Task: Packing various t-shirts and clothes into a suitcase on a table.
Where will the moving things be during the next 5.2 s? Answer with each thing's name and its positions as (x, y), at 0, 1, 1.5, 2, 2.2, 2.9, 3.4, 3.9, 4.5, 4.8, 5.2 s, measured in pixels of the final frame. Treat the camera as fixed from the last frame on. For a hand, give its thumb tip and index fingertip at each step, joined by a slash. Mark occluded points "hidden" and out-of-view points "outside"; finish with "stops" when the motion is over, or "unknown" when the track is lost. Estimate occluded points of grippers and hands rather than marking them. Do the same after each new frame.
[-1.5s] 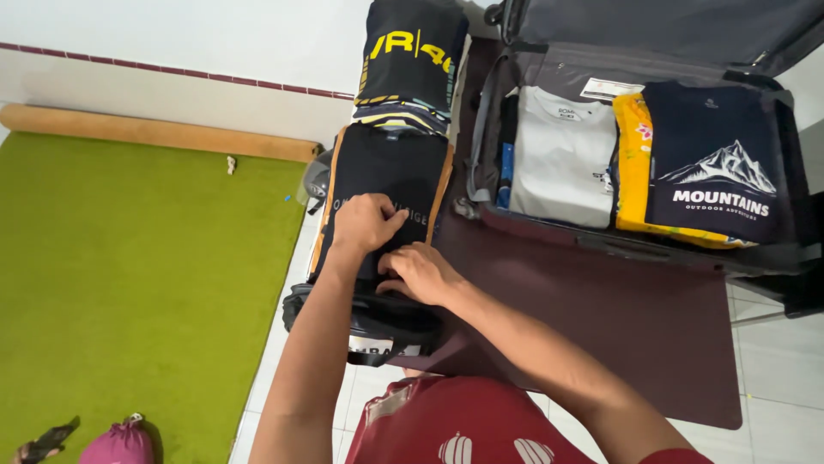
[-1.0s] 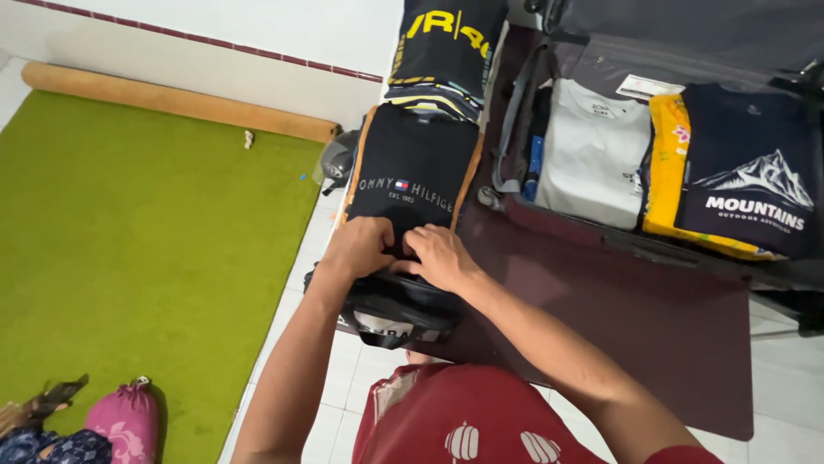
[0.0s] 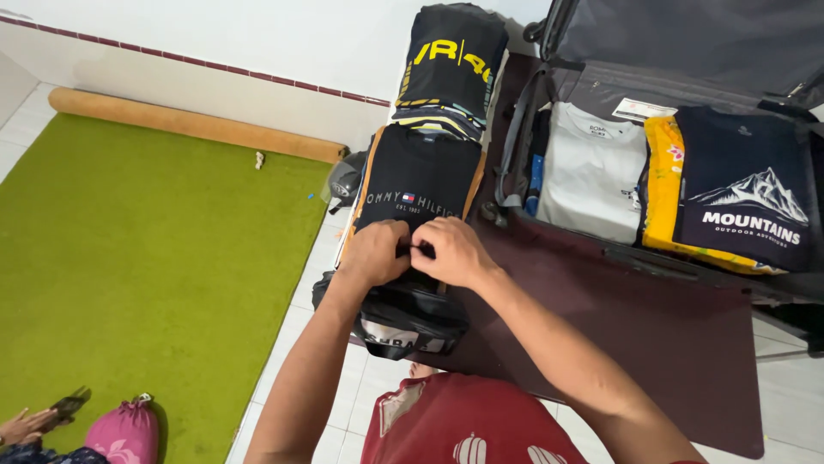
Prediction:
black Tommy Hilfiger t-shirt: (415, 201) (424, 207) (426, 205) (437, 201) (448, 193) (581, 190) (688, 191) (745, 181) (728, 171) stops
left hand: (406, 257)/(402, 242) (443, 253)/(425, 247) (392, 196)/(373, 198) (399, 186)/(388, 163) (408, 177)/(397, 149) (540, 166)/(538, 130) (652, 165)/(652, 130) (708, 154)/(708, 122) (695, 169)/(670, 166) (705, 177)/(683, 183) (704, 185)/(674, 190)
right hand: (414, 251)/(421, 245) (465, 232)/(461, 229) (462, 202)/(463, 197) (470, 193)/(470, 174) (484, 184)/(485, 163) (625, 184)/(624, 162) (732, 190)/(729, 169) (790, 182)/(790, 163) (771, 186)/(786, 186) (773, 198)/(775, 213) (768, 206)/(775, 216)

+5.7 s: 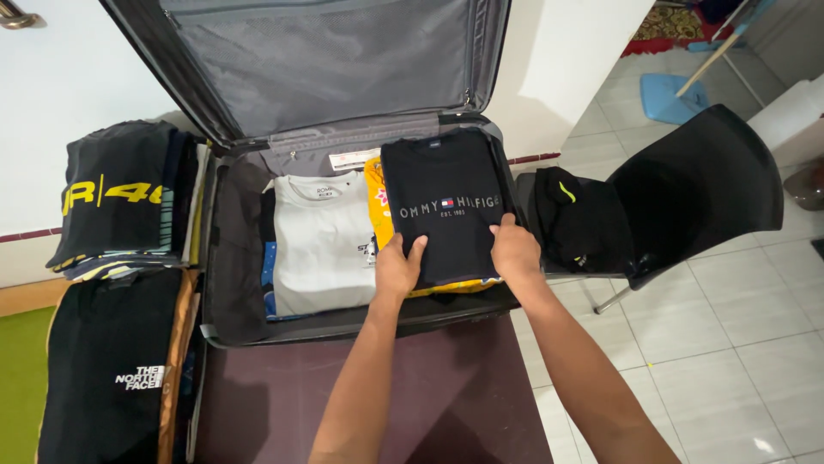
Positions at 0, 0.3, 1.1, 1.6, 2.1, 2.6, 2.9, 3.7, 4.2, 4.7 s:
left hand: (425, 237)/(407, 242) (430, 241)/(403, 239) (434, 245)/(401, 240) (449, 233)/(440, 197) (452, 236)/(443, 203) (440, 184)/(422, 155) (431, 170)/(414, 159) (393, 158)/(388, 158) (393, 164)/(385, 159) (417, 162)/(411, 152)
right hand: (493, 226)/(506, 229) (496, 228)/(507, 233) (448, 244)/(456, 209) (458, 234)/(476, 203) (445, 188)/(455, 164) (450, 180)/(476, 154) (453, 162)/(454, 158) (456, 157)/(468, 138) (473, 152)/(471, 139) (456, 152)/(459, 146)

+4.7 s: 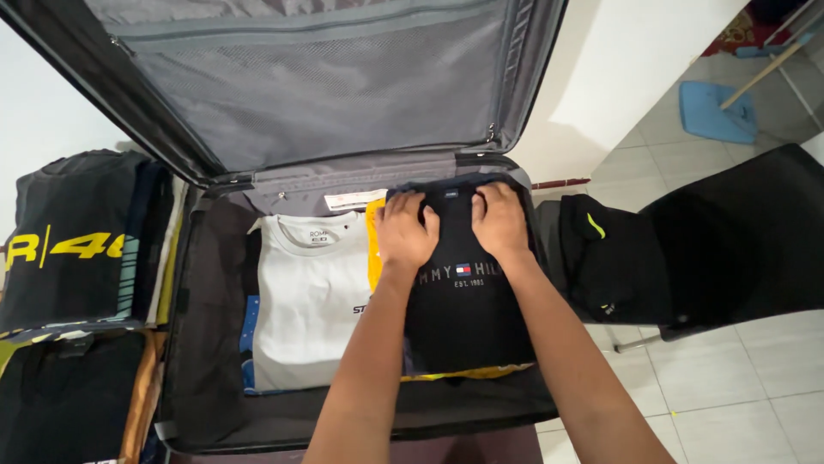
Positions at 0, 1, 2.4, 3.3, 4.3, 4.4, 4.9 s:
left hand: (429, 209)/(422, 195) (499, 288)/(462, 219) (445, 374)/(425, 270) (436, 397)/(428, 284) (410, 402)/(400, 331) (401, 394)/(397, 370) (340, 439)/(332, 438)
right hand: (476, 196)/(481, 188) (497, 221)/(517, 229) (492, 319)/(511, 278) (474, 377)/(493, 291) (445, 385)/(453, 302) (425, 394)/(476, 309) (413, 410)/(429, 392)

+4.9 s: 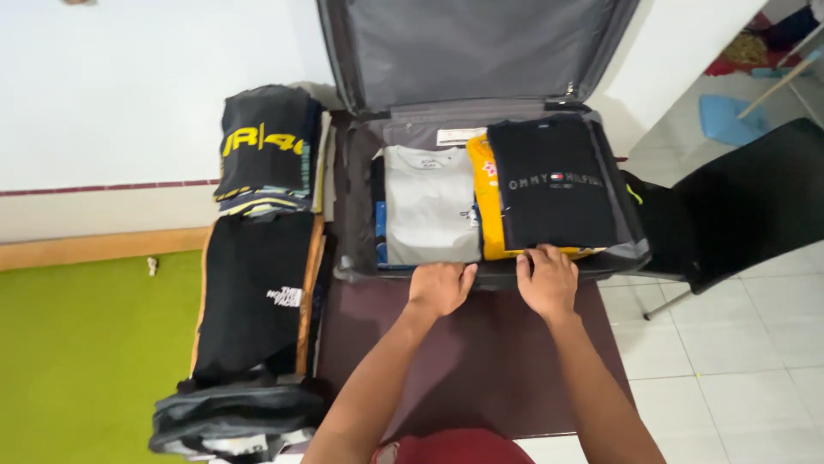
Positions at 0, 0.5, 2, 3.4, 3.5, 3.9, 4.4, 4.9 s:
black North Face t-shirt: (255, 295) (255, 295) (264, 286) (265, 273) (263, 272) (263, 275) (260, 279) (275, 283)
left hand: (474, 266)/(460, 276) (430, 296)/(431, 272) (261, 312)/(263, 306) (270, 326)/(257, 308) (266, 321)/(255, 309) (259, 325)/(254, 318) (270, 336)/(259, 331) (250, 305)/(213, 304)
right hand: (522, 257)/(529, 253) (459, 262)/(473, 276) (287, 365)/(280, 360) (302, 286)/(308, 303) (302, 288)/(307, 305) (275, 298)/(280, 295) (296, 289)/(288, 281) (296, 299)/(303, 289)

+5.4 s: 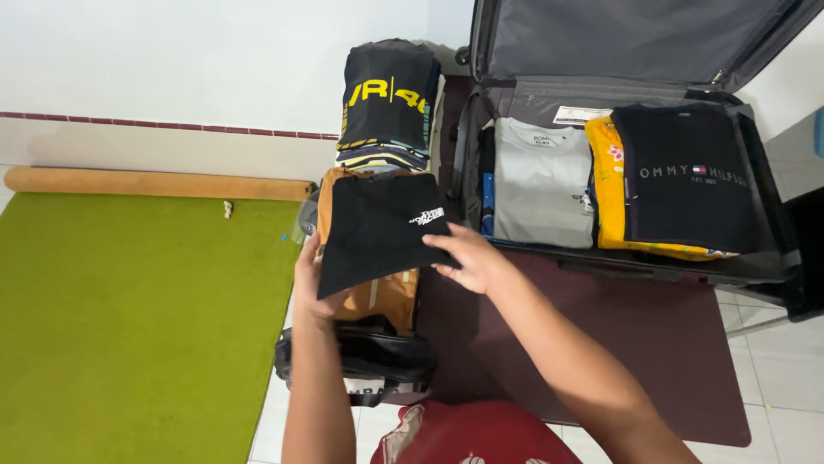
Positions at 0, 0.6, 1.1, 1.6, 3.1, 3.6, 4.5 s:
black North Face t-shirt: (384, 229) (436, 244) (522, 197) (548, 168) (536, 185) (540, 189) (539, 197)
left hand: (317, 235)/(351, 235) (408, 235)/(434, 225) (467, 175)/(491, 176) (498, 136)/(518, 146) (507, 225)/(479, 210) (498, 237)/(479, 226) (511, 162)/(491, 163)
right hand: (427, 238)/(425, 229) (500, 244)/(481, 226) (579, 205)/(564, 194) (595, 185)/(588, 174) (571, 240)/(572, 243) (575, 248)/(580, 246) (571, 260)/(577, 264)

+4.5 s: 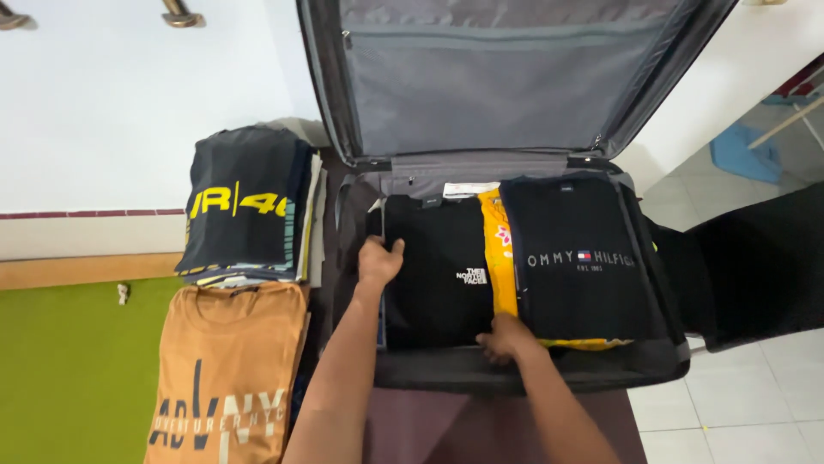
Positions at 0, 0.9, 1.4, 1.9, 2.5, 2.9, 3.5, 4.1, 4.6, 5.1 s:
black North Face t-shirt: (438, 272) (438, 272) (431, 269) (430, 266) (430, 265) (431, 264) (429, 266) (429, 256) stops
left hand: (401, 240)/(382, 239) (392, 215)/(386, 216) (387, 208)/(381, 210) (412, 210)/(409, 204) (414, 218)/(408, 194) (414, 220)/(418, 188) (419, 229)/(417, 196) (427, 226)/(411, 205) (425, 251)/(404, 217) (425, 253)/(404, 219)
right hand: (478, 337)/(487, 338) (472, 338)/(496, 328) (429, 232)/(448, 208) (426, 230)/(452, 196) (424, 227)/(447, 193) (425, 224)/(439, 190) (424, 220)/(438, 193) (433, 214)/(441, 194) (427, 243)/(437, 210) (432, 268)/(444, 240)

